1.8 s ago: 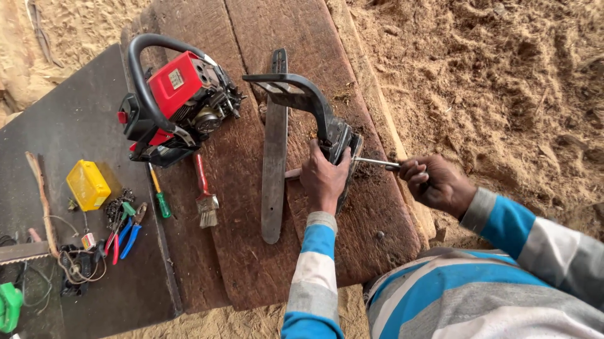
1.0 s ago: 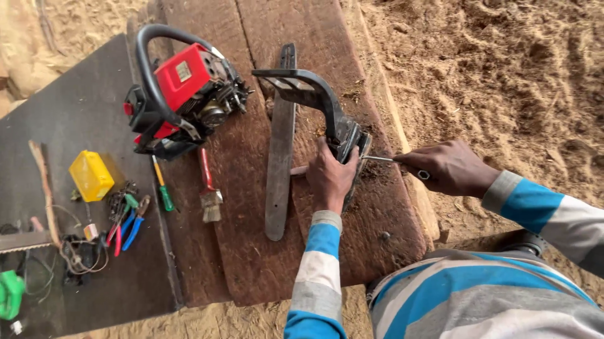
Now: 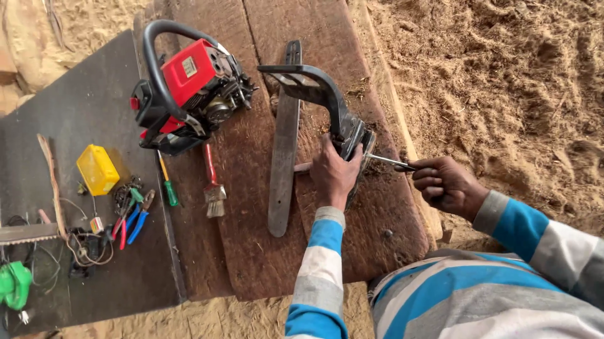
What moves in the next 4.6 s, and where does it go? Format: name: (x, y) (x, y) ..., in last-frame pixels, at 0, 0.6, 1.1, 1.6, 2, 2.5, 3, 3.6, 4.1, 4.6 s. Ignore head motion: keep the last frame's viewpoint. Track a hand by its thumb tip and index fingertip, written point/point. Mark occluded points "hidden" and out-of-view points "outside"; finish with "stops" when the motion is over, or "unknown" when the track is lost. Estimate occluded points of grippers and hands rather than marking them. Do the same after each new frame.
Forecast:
black chainsaw clutch cover with hand guard: (345, 127) (347, 124) (345, 125) (343, 124) (345, 123) (343, 117) (348, 107) (366, 97) (362, 99) (342, 109)
screwdriver-socket wrench (scrench): (402, 165) (398, 161) (403, 154) (402, 149) (390, 164) (426, 109) (415, 143) (417, 124) (414, 133) (416, 165)
left hand: (358, 145)/(338, 140) (357, 143)/(342, 140) (358, 143)/(342, 142) (354, 138)/(335, 142) (356, 137)/(329, 133) (364, 131)/(358, 121) (329, 96)/(341, 87) (342, 93)/(370, 88) (340, 89)/(368, 90) (311, 94)/(326, 81)
right hand: (414, 160)/(406, 164) (422, 170)/(397, 159) (416, 160)/(407, 155) (408, 157)/(404, 153) (398, 168)/(392, 160) (432, 120)/(416, 112) (430, 150)/(421, 122) (430, 134)/(423, 129) (426, 143)/(419, 142) (429, 172)/(416, 172)

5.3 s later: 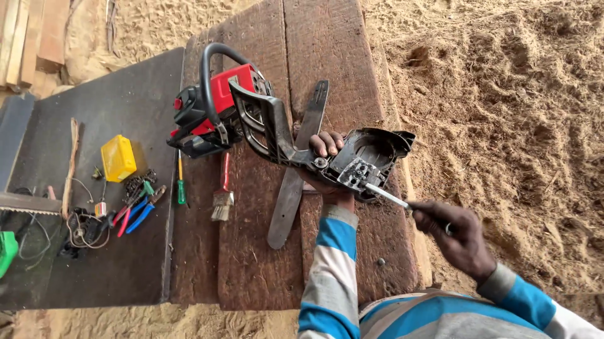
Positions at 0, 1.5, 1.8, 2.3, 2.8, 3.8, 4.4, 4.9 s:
black chainsaw clutch cover with hand guard: (319, 162) (321, 162) (322, 162) (325, 161) (326, 159) (324, 159) (328, 160) (345, 158)
screwdriver-socket wrench (scrench): (410, 206) (433, 194) (429, 196) (426, 194) (436, 192) (426, 204) (444, 181) (422, 180)
left hand: (288, 156)/(322, 155) (292, 152)/(325, 152) (289, 159)/(325, 153) (296, 144)/(326, 151) (297, 143)/(327, 150) (294, 140)/(325, 151) (298, 140)/(330, 151) (319, 138)/(350, 155)
right hand: (421, 217)/(411, 207) (438, 202)/(436, 199) (434, 205)/(434, 204) (432, 199)/(433, 199) (440, 196)/(441, 197) (430, 211)/(433, 214) (449, 185)/(448, 187) (424, 183)/(428, 186)

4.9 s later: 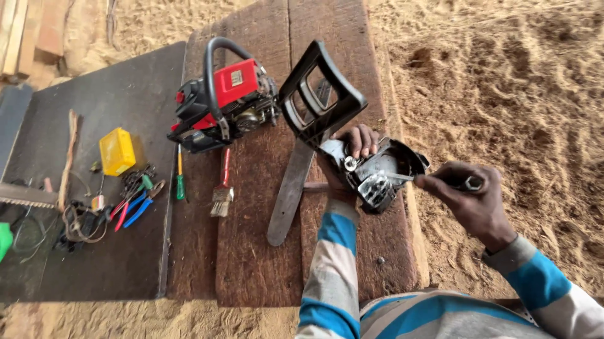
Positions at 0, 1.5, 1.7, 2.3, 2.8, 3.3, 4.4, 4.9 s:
black chainsaw clutch cover with hand guard: (346, 156) (373, 156) (367, 159) (374, 154) (369, 154) (369, 153) (374, 167) (375, 165)
screwdriver-socket wrench (scrench): (423, 180) (449, 142) (469, 138) (429, 172) (455, 157) (442, 166) (426, 170) (427, 166)
left hand: (322, 135)/(352, 153) (385, 146)/(375, 137) (364, 135)/(355, 135) (349, 140)/(356, 152) (355, 140)/(361, 143) (361, 134)/(367, 135) (367, 139)/(369, 138) (371, 139)/(371, 137)
right hand: (425, 183)/(429, 186) (416, 175)/(423, 169) (444, 163)/(460, 128) (438, 177)/(435, 175) (456, 161)/(455, 158) (450, 170)/(449, 168) (432, 178)/(429, 168) (433, 175)/(430, 165)

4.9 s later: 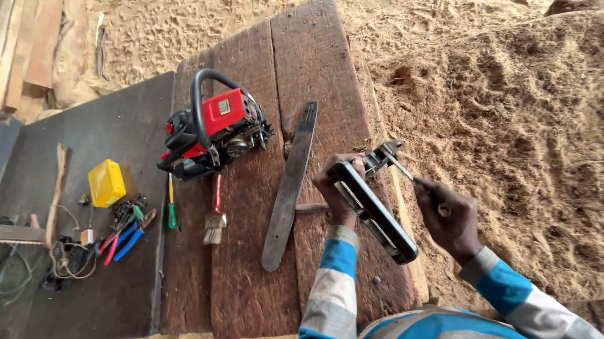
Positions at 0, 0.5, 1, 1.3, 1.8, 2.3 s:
black chainsaw clutch cover with hand guard: (365, 184) (356, 185) (347, 186) (347, 187) (352, 185) (355, 180)
screwdriver-socket wrench (scrench): (415, 181) (419, 175) (428, 171) (425, 172) (434, 166) (441, 167)
left hand: (359, 158)/(359, 157) (352, 161)/(355, 162) (347, 164)/(350, 167) (350, 165)/(352, 168) (354, 164)/(356, 168) (357, 164)/(359, 165)
right hand: (422, 190)/(418, 180) (424, 185)/(421, 175) (433, 181)/(429, 174) (431, 181)/(426, 174) (437, 178)/(433, 172) (445, 176)/(440, 167)

